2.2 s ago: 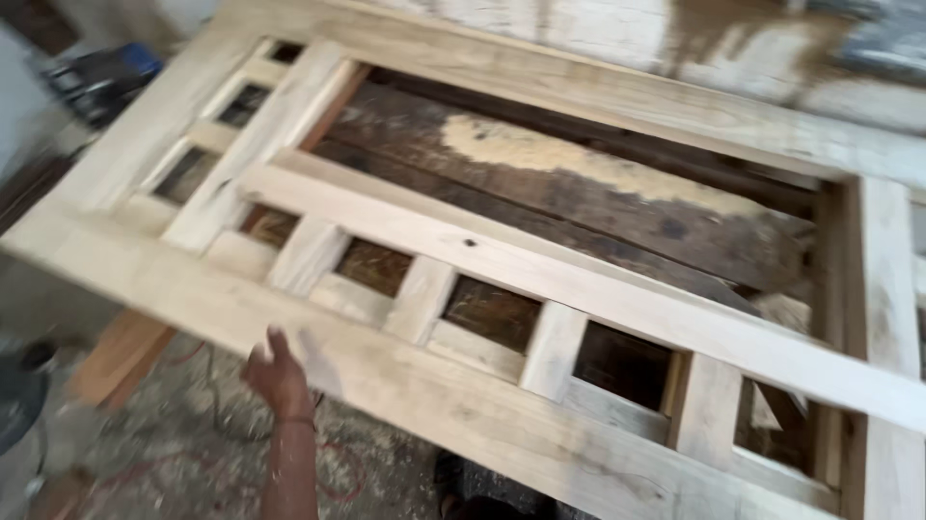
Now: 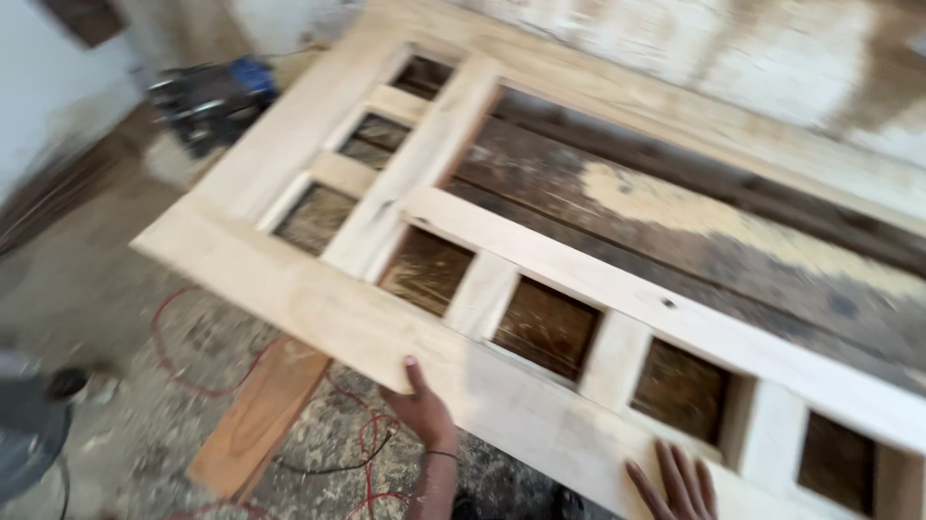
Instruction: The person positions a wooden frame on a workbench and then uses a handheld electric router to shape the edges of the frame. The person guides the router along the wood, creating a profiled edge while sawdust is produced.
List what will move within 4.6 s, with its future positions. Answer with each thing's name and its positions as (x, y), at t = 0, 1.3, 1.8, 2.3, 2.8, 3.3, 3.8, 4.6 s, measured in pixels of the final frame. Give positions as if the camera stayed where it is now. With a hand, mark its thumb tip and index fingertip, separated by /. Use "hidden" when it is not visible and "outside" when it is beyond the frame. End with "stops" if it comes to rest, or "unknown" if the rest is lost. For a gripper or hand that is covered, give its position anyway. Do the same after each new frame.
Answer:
pale wooden door frame: (608, 282) (629, 325) (640, 303) (648, 295) (562, 240) (498, 228) (485, 230) (519, 234)
right hand: (631, 500)/(633, 457) outside outside (601, 393)/(603, 361) (558, 351)/(565, 327) (571, 359)/(576, 338) (581, 346)/(588, 323) (496, 364)/(534, 340)

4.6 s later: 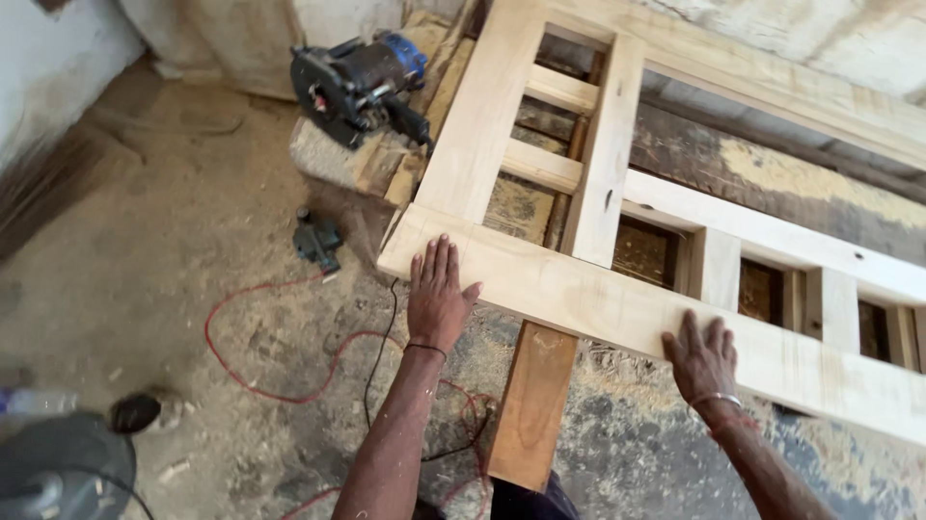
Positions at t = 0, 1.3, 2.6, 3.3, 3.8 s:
pale wooden door frame: (709, 217) (647, 206) stops
blue and black electric router: (362, 82) (362, 82) (377, 117) (237, 173) (233, 358)
left hand: (481, 283)/(450, 242) (451, 213)/(404, 192) (354, 87)/(353, 97) (206, 140)/(219, 142) (114, 304)/(111, 266)
right hand: (667, 337)/(691, 312) (620, 315)/(629, 305) (408, 182)/(420, 179) (293, 273)/(310, 280) (343, 438)/(348, 408)

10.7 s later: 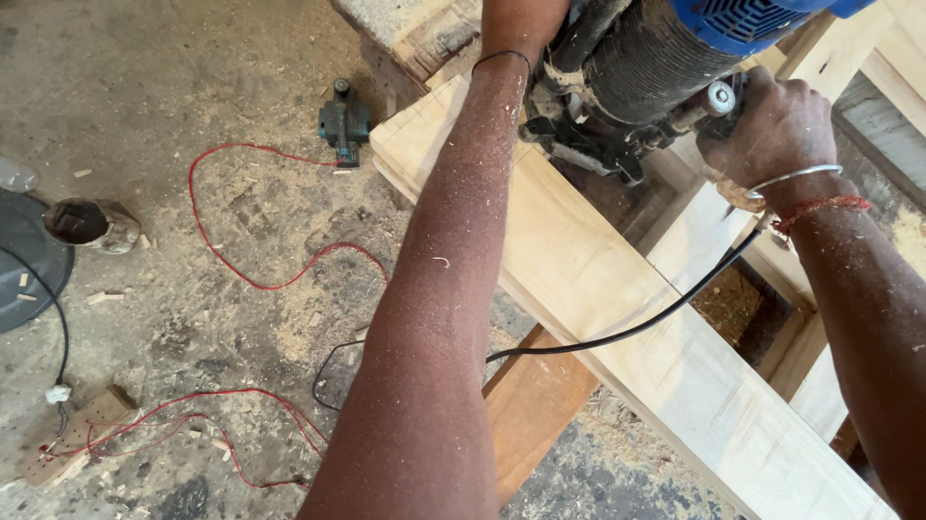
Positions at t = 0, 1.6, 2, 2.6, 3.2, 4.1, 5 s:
right hand: (716, 131)/(749, 111) (717, 129)/(753, 97) (719, 135)/(750, 95) (704, 147)/(741, 94) (704, 133)/(737, 94) (699, 128)/(730, 91) (718, 129)/(739, 97)

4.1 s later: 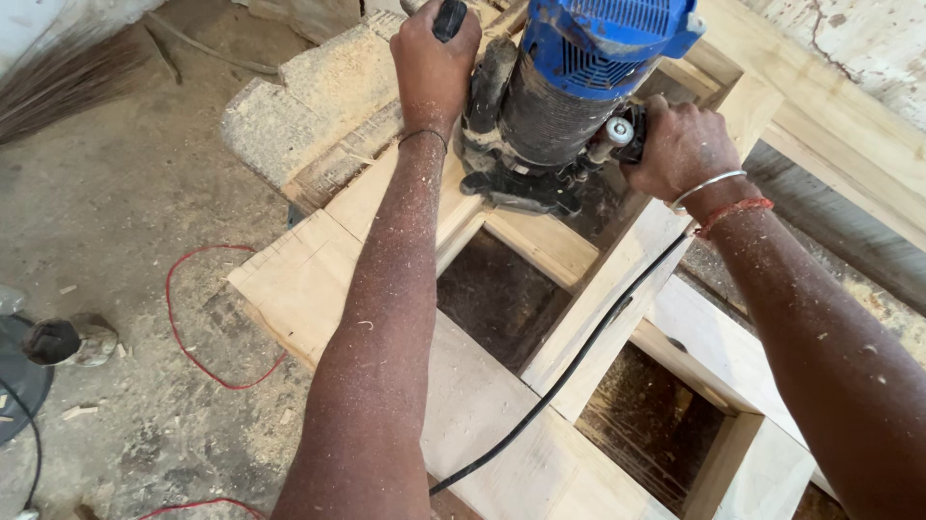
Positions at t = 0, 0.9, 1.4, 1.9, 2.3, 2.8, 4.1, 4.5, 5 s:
blue and black electric router: (557, 108) (580, 111) (595, 110) (612, 122) (599, 121) (574, 110) (619, 102) (642, 97) (652, 97)
left hand: (473, 12)/(463, 24) (496, 14)/(483, 34) (508, 16)/(496, 30) (527, 21)/(517, 36) (516, 28)/(505, 41) (488, 24)/(479, 43) (538, 7)/(531, 22) (556, 9)/(549, 24) (572, 11)/(562, 24)
right hand: (633, 163)/(657, 123) (652, 162)/(668, 128) (662, 167)/(677, 130) (674, 179)/(693, 145) (649, 183)/(677, 146) (636, 175)/(658, 137) (678, 161)/(693, 126) (694, 163)/(706, 123) (704, 165)/(719, 133)

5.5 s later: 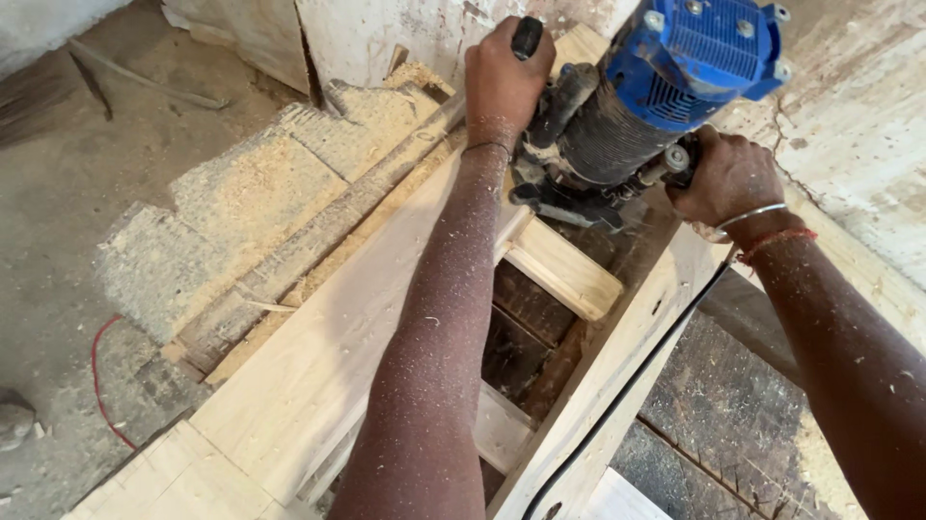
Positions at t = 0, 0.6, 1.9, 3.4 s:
blue and black electric router: (625, 123) (619, 118) (605, 120) (620, 105)
left hand: (547, 32)/(534, 42) (543, 30)/(537, 31) (528, 25)/(527, 38) (561, 7)/(546, 18)
right hand: (678, 190)/(699, 148) (680, 187)/(703, 152) (668, 176)/(690, 144) (682, 170)/(708, 136)

